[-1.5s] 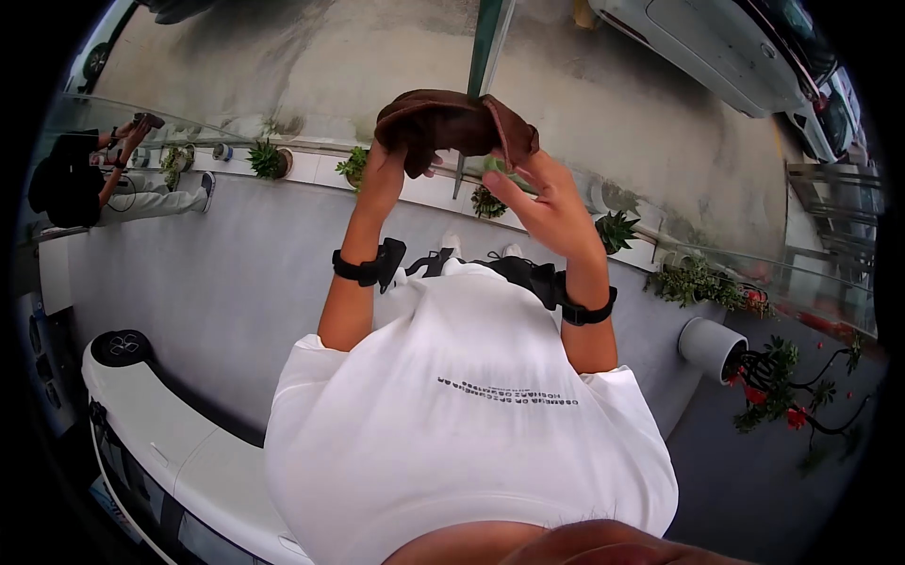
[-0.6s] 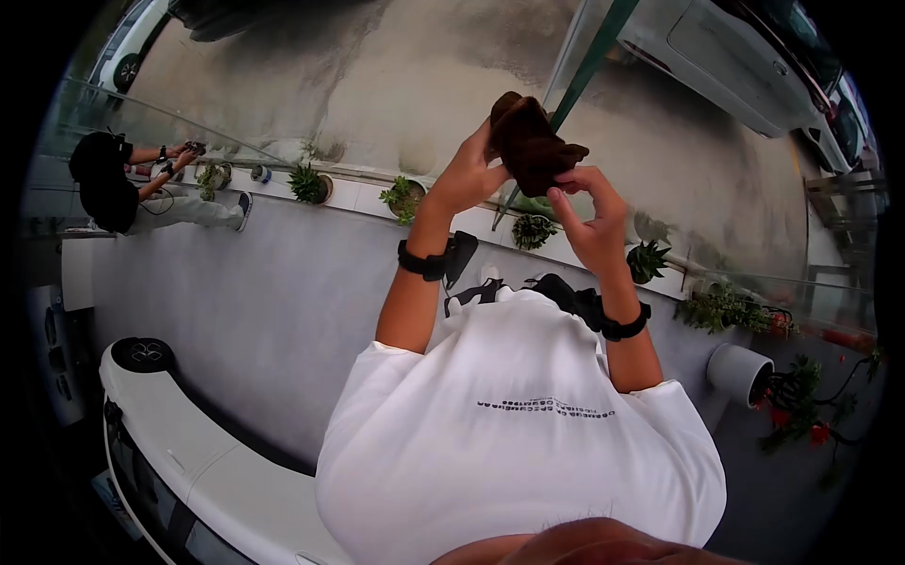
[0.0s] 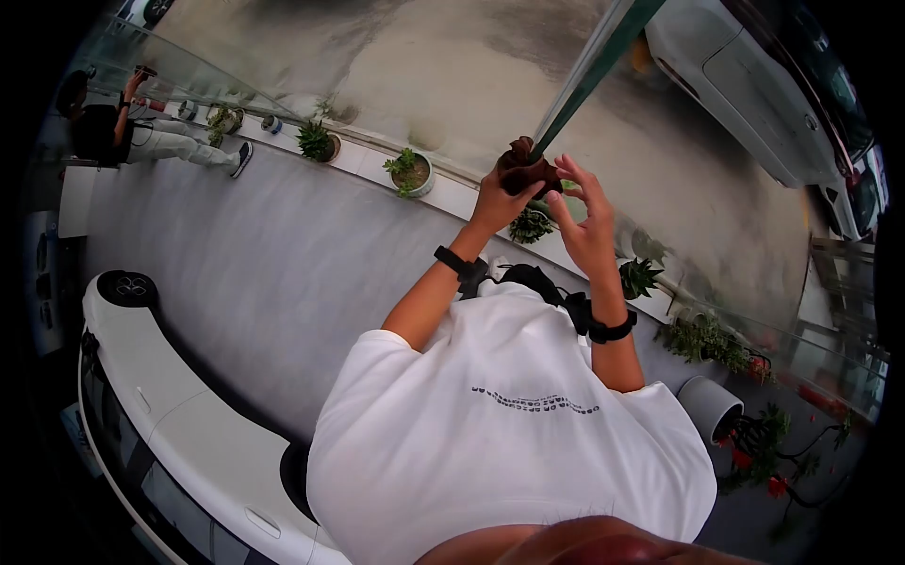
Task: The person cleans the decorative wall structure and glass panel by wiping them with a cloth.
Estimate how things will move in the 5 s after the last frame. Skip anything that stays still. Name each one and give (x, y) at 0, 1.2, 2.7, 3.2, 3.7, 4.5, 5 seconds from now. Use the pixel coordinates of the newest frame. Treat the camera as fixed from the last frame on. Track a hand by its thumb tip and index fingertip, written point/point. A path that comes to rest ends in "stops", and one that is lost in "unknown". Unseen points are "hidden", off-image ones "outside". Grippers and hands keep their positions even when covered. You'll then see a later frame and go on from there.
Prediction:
brown cleaning cloth: (527, 168) (556, 107) (527, 151) (503, 186) (570, 104) (541, 142) (465, 208)
left hand: (540, 183)/(527, 162) (564, 123)/(552, 95) (528, 170)/(528, 145) (502, 198)/(502, 176) (542, 151)/(555, 90) (533, 172)/(533, 162) (430, 225)/(436, 212)
right hand: (554, 191)/(561, 159) (564, 165)/(572, 145) (532, 174)/(546, 166) (521, 194)/(528, 187) (617, 99)/(635, 87) (566, 129)/(580, 134) (487, 197)/(471, 188)

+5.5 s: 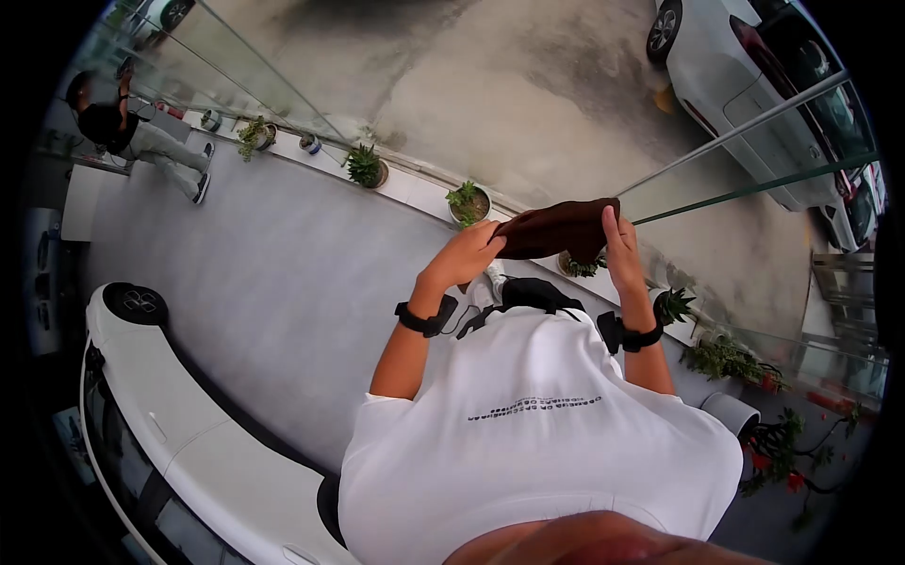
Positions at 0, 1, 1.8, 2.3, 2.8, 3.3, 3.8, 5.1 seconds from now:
brown cleaning cloth: (560, 230) (625, 98) outside (356, 5) outside outside outside (535, 94)
left hand: (504, 245)/(503, 240) (575, 124)/(601, 104) (201, 50)/(191, 59) (201, 48)/(200, 52) (193, 54)/(193, 57) (278, 25)/(283, 15) (429, 3)/outside (527, 130)/(526, 87)
right hand: (607, 208)/(584, 223) (637, 100)/(637, 93) outside (342, 15)/(329, 5) outside outside outside (520, 103)/(540, 91)

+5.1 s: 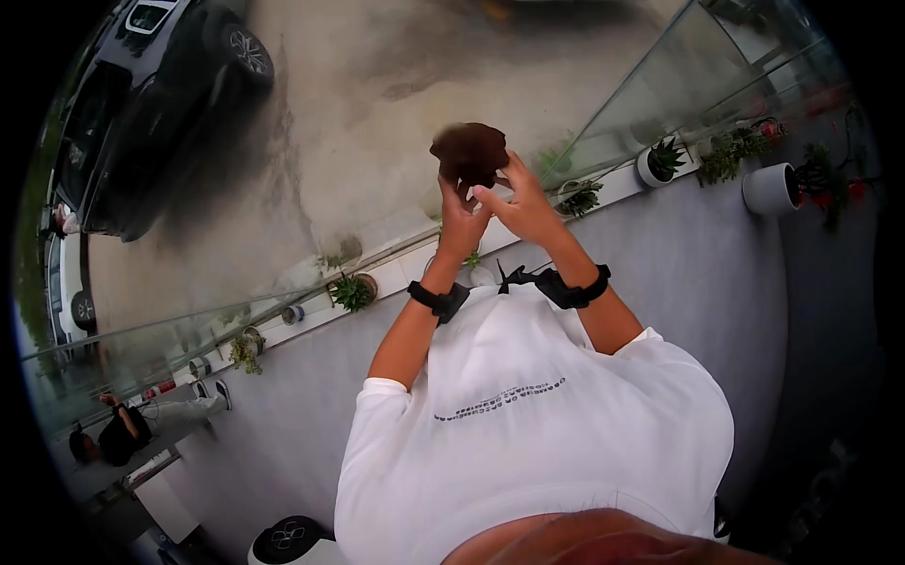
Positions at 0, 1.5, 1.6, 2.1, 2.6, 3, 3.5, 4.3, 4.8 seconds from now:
brown cleaning cloth: (470, 153) (433, 184) (402, 182) (235, 235) (267, 217) (325, 193) (564, 186) (686, 91) (618, 171)
left hand: (497, 193)/(454, 152) (419, 195)/(424, 175) (390, 187)/(383, 169) (279, 196)/(242, 199) (255, 237)/(249, 221) (242, 219)/(236, 205) (514, 168)/(515, 163) (660, 138)/(650, 91) (595, 176)/(596, 172)
right hand: (481, 186)/(481, 152) (719, 72)/(725, 65) (720, 79)/(740, 79) (448, 221)/(430, 185) (282, 265)/(258, 245) (359, 203)/(349, 190) (583, 182)/(590, 168) (684, 72)/(689, 65) (622, 159)/(624, 160)

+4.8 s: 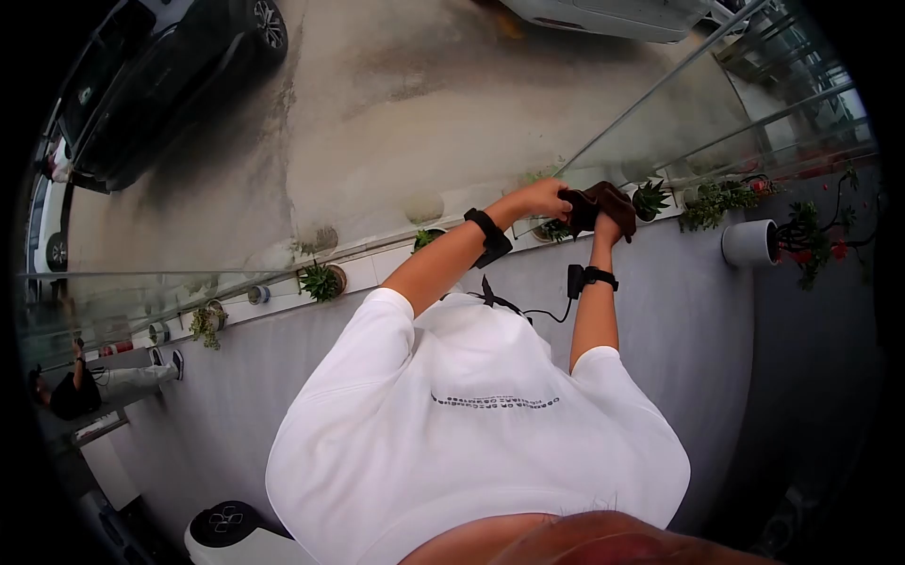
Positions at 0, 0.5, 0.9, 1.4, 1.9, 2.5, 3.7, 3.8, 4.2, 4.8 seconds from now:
brown cleaning cloth: (597, 208) (422, 193) (306, 194) (101, 242) (194, 259) (261, 224) (226, 255) (264, 245) (263, 245) (273, 242)
left hand: (572, 209)/(574, 205) (431, 230)/(426, 217) (283, 230)/(311, 235) (96, 285)/(95, 252) (177, 285)/(186, 266) (259, 240)/(275, 236) (216, 254)/(224, 242) (252, 237)/(268, 229) (249, 241)/(265, 231) (266, 235)/(279, 229)
right hand: (603, 196)/(605, 197) (416, 210)/(409, 189) (294, 196)/(292, 187) (113, 230)/(99, 230) (198, 264)/(188, 261) (251, 235)/(243, 233) (243, 311)/(233, 265) (260, 295)/(246, 253) (298, 268)/(296, 238) (287, 261)/(285, 226)

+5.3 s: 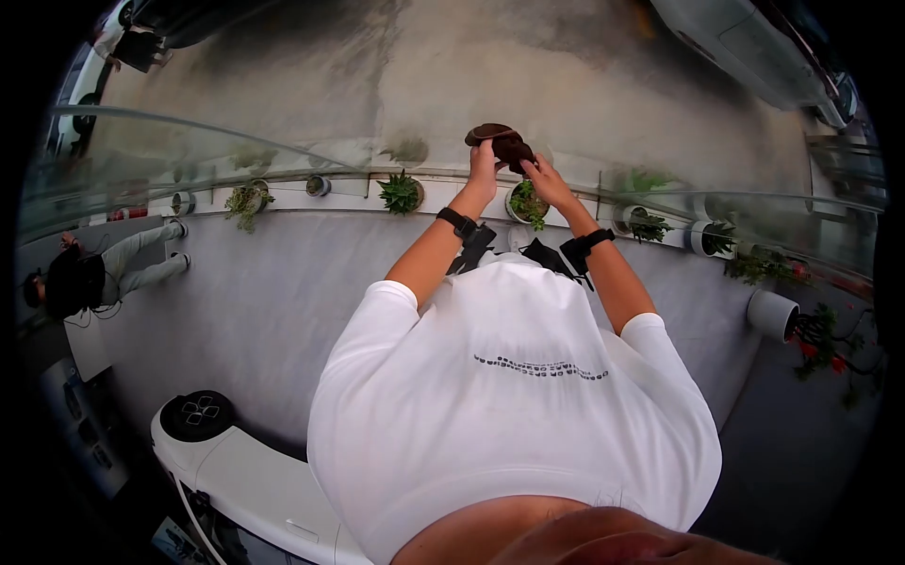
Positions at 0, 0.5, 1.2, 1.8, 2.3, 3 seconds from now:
brown cleaning cloth: (502, 144) (450, 151) (534, 128) (564, 143) (717, 171) (602, 167)
left hand: (491, 134)/(498, 133) (440, 130)/(420, 128) (547, 122)/(523, 114) (554, 140)/(535, 135) (636, 192)/(632, 167) (534, 171)/(491, 149)
right hand: (523, 161)/(524, 156) (489, 198)/(493, 184) (575, 159)/(565, 166) (595, 177)/(576, 163) (717, 174)/(731, 167) (601, 171)/(606, 155)

